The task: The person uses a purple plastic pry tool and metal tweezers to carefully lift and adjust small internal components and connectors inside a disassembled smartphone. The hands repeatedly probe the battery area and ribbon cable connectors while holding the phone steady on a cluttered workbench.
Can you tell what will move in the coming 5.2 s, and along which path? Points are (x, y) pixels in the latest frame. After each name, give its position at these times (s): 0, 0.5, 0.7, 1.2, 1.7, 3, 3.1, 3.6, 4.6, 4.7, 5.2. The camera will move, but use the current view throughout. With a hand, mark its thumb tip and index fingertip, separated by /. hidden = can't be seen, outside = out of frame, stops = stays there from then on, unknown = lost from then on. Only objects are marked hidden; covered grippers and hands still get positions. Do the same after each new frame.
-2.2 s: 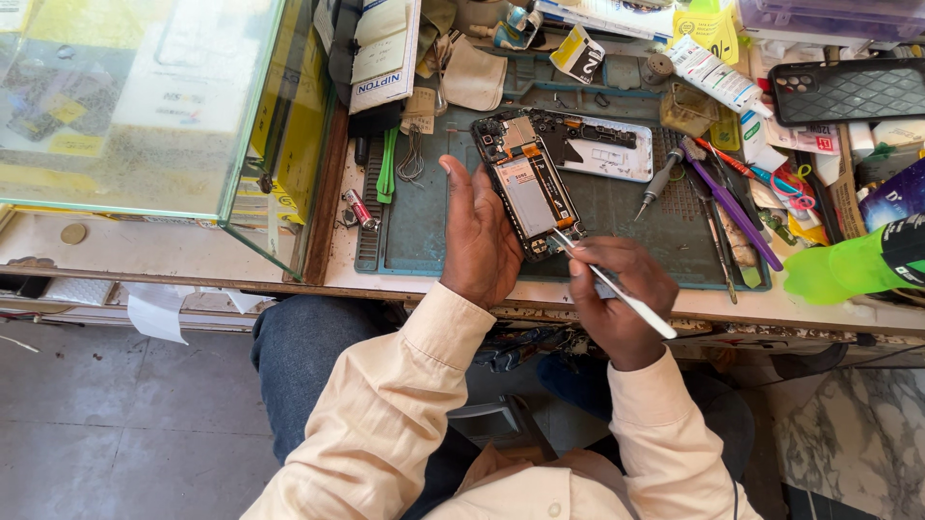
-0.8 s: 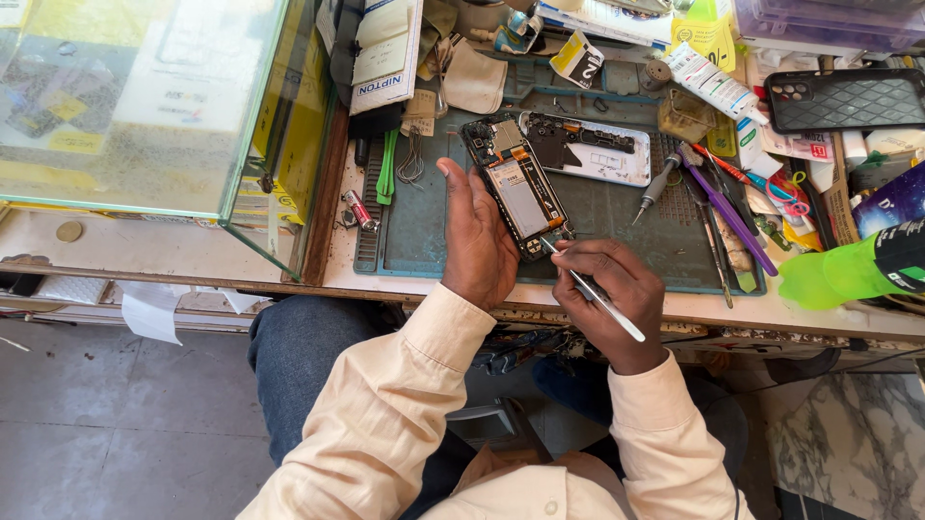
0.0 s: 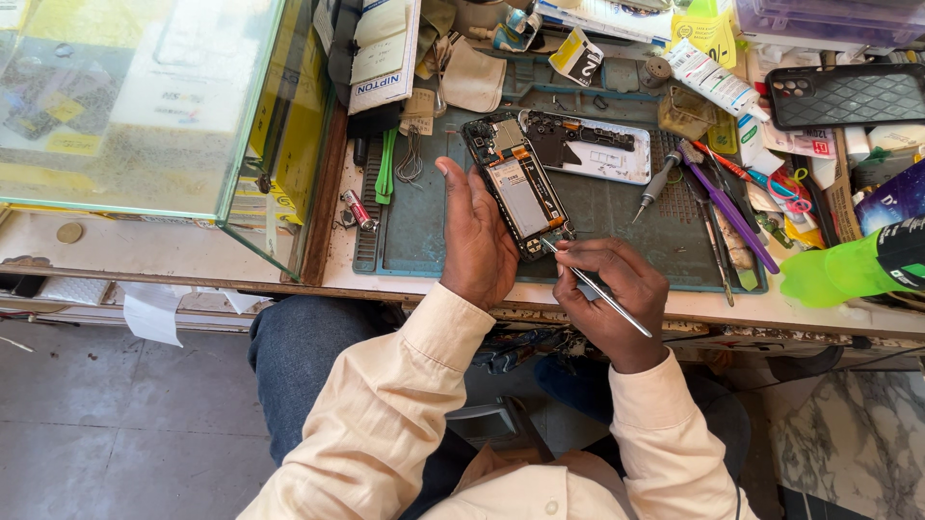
metal tweezers: (597, 287) (592, 288) (591, 288) (598, 288) (598, 286) (600, 288) (600, 288) (626, 287) (671, 275) stops
right hand: (562, 264)/(565, 253) (561, 264)/(562, 252) (561, 265)/(561, 253) (563, 266)/(565, 252) (561, 263)/(565, 251) (561, 263)/(567, 253) (562, 262)/(566, 253) (580, 263)/(586, 258) (642, 251)/(642, 244) (647, 246)/(641, 243) (661, 246)/(635, 239)

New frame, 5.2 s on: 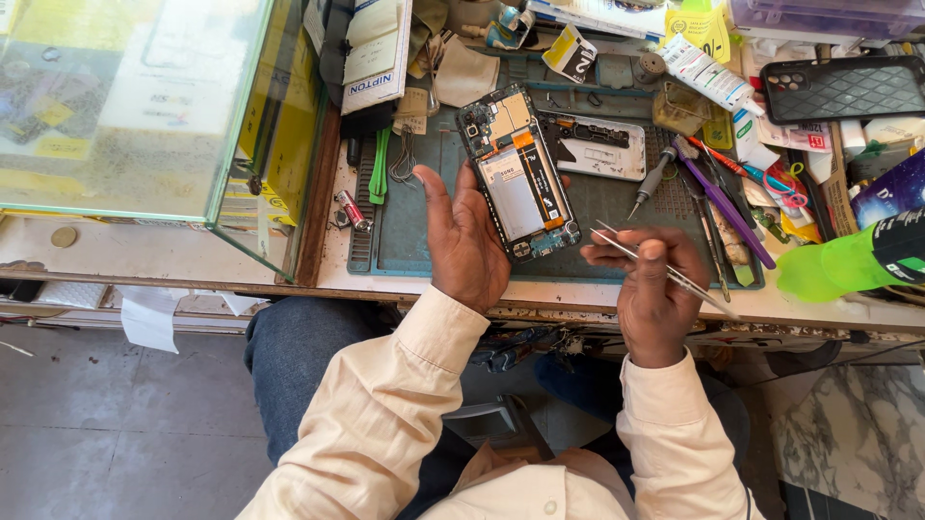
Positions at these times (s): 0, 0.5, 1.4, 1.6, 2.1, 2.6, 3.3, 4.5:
metal tweezers: (666, 272) (670, 280) (640, 277) (628, 284) (603, 289) stops
left hand: (414, 175)/(502, 135) (410, 172)/(513, 139) (423, 175)/(499, 142) (431, 175)/(507, 144) (439, 172)/(508, 146) stops
right hand: (653, 245)/(628, 238) (633, 252)/(633, 239) (598, 261)/(591, 239) (575, 259)/(577, 245) (557, 260)/(565, 251) stops

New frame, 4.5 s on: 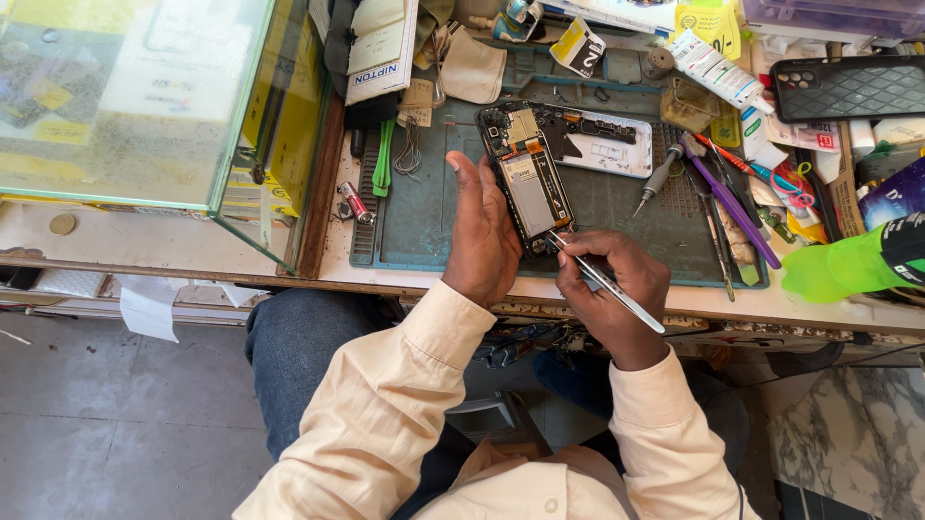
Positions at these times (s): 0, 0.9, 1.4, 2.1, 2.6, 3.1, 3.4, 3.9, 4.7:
metal tweezers: (607, 283) (604, 283) (603, 283) (635, 262) (623, 266) (617, 267) (618, 267) (615, 270) (643, 261)
right hand: (560, 253)/(571, 245) (558, 253)/(570, 247) (557, 253)/(568, 244) (581, 248)/(592, 226) (571, 253)/(578, 245) (568, 254)/(576, 245) (567, 254)/(574, 245) (569, 253)/(574, 249) (602, 255)/(621, 247)

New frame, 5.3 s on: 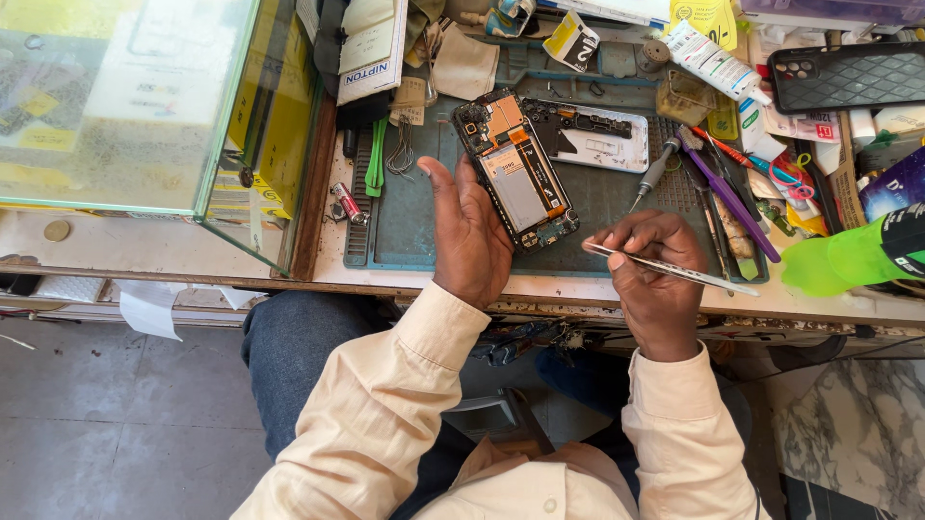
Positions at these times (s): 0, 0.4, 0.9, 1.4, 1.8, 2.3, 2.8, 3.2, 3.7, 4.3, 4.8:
metal tweezers: (671, 270) (669, 269) (671, 255) (678, 257) (671, 259) (672, 259) (658, 255) (635, 258) (627, 248) stops
left hand: (419, 164)/(492, 127) (420, 163)/(494, 127) (420, 163)/(494, 127) (409, 164)/(490, 127) (406, 168)/(496, 130) (410, 165)/(500, 129) (424, 169)/(493, 130) (447, 164)/(509, 128) (453, 167)/(517, 130) stops
right hand: (609, 252)/(632, 246) (604, 259)/(625, 254) (635, 237)/(622, 233) (655, 259)/(625, 256) (651, 248)/(626, 252) (607, 236)/(639, 225) (613, 247)/(614, 231) (582, 251)/(587, 244) (575, 244)/(578, 237) stops

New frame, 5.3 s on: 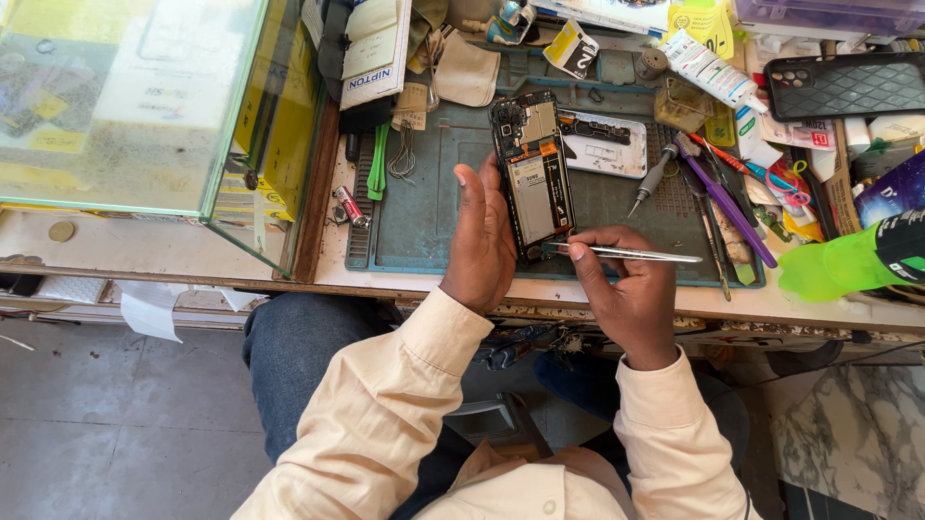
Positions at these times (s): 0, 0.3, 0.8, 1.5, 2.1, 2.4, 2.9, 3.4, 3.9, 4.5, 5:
metal tweezers: (624, 253) (623, 253) (622, 253) (622, 253) (622, 254) (623, 255) (649, 249) (635, 249) (657, 249) (682, 253) (672, 261)
right hand: (573, 248)/(574, 242) (572, 249)/(572, 244) (571, 250)/(571, 245) (571, 248)/(573, 245) (571, 250)/(572, 244) (571, 250)/(573, 246) (595, 240)/(596, 236) (584, 243)/(584, 240) (610, 239)/(607, 235) (662, 239)/(646, 217) (657, 242)/(640, 215)

